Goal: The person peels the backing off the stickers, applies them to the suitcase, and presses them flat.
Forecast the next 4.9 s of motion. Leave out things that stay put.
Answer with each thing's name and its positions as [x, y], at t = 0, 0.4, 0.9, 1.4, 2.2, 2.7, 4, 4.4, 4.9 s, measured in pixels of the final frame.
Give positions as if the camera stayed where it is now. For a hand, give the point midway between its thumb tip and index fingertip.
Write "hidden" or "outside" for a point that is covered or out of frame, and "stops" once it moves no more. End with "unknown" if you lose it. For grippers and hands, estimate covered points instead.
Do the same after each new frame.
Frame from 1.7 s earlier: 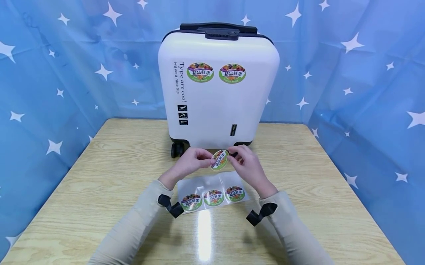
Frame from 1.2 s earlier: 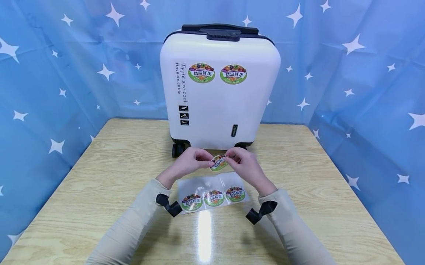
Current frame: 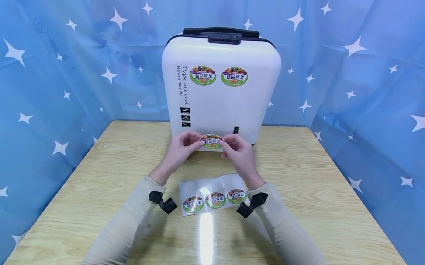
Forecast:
oval fruit sticker: [211, 142] [208, 137] [209, 130] [208, 120] [205, 103] [204, 100] stops
left hand: [208, 141] [204, 136] [204, 130] [204, 119] [201, 101] [200, 97] [198, 96] [197, 99] [203, 92]
right hand: [226, 142] [223, 138] [223, 130] [221, 120] [219, 102] [217, 99] [216, 99] [217, 103] [216, 97]

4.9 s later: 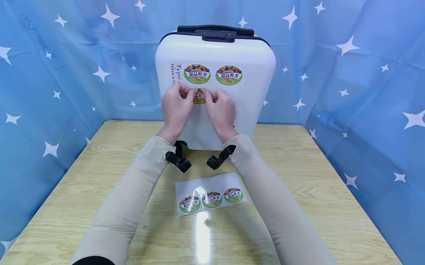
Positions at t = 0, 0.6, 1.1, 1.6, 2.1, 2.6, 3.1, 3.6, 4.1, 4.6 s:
left hand: [198, 91] [189, 97] [192, 101] [197, 97] [197, 99] [197, 108] [198, 111] [199, 117] [199, 126] [197, 141]
right hand: [211, 96] [214, 101] [212, 106] [208, 104] [208, 103] [208, 110] [209, 114] [207, 116] [208, 123] [211, 136]

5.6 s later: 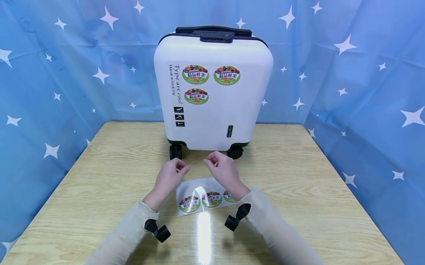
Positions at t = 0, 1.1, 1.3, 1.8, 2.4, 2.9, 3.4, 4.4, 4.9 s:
oval fruit sticker: [189, 204] [189, 204] [189, 204] [188, 203] [187, 200] [187, 197] [189, 195] [193, 191] [197, 190]
left hand: [193, 168] [183, 196] [184, 196] [180, 196] [184, 198] [184, 189] [189, 187] [197, 183] [196, 183]
right hand: [210, 161] [201, 198] [201, 200] [200, 197] [199, 197] [199, 195] [198, 193] [196, 190] [201, 189]

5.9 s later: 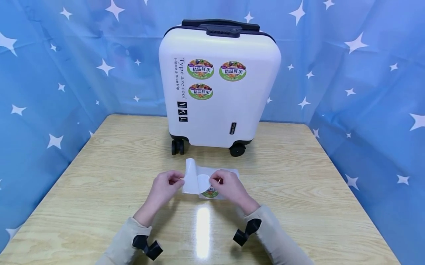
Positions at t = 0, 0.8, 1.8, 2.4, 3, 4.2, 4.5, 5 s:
oval fruit sticker: [203, 183] [211, 179] [213, 172] [212, 165] [211, 162] [204, 166] [206, 171] [207, 175]
left hand: [189, 180] [183, 180] [181, 180] [196, 165] [206, 158] [203, 160] [206, 165] [211, 170]
right hand: [215, 182] [225, 179] [227, 171] [228, 166] [226, 163] [218, 172] [221, 169] [219, 172]

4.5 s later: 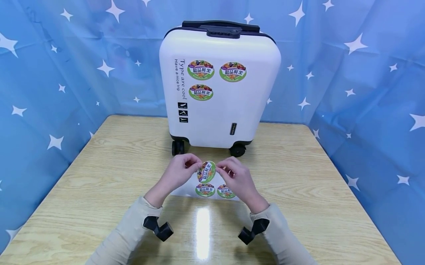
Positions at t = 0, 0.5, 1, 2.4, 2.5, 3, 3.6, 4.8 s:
oval fruit sticker: [207, 172] [208, 176] [212, 169] [219, 150] [219, 149] [221, 139] [224, 129] [231, 107]
left hand: [206, 165] [212, 170] [209, 166] [216, 150] [216, 148] [217, 138] [220, 128] [226, 105]
right hand: [222, 169] [219, 172] [225, 167] [235, 149] [235, 148] [237, 139] [239, 129] [245, 108]

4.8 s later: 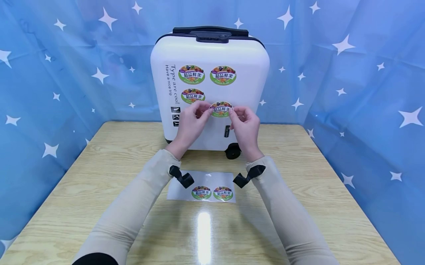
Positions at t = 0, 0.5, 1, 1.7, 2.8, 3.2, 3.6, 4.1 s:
oval fruit sticker: [222, 110] [221, 103] [221, 98] stops
left hand: [218, 107] [217, 100] [219, 96] [220, 93] [214, 99] [214, 101] [218, 96] [220, 93]
right hand: [236, 110] [236, 103] [235, 98] [234, 95] [234, 102] [233, 105] [230, 101] [231, 98]

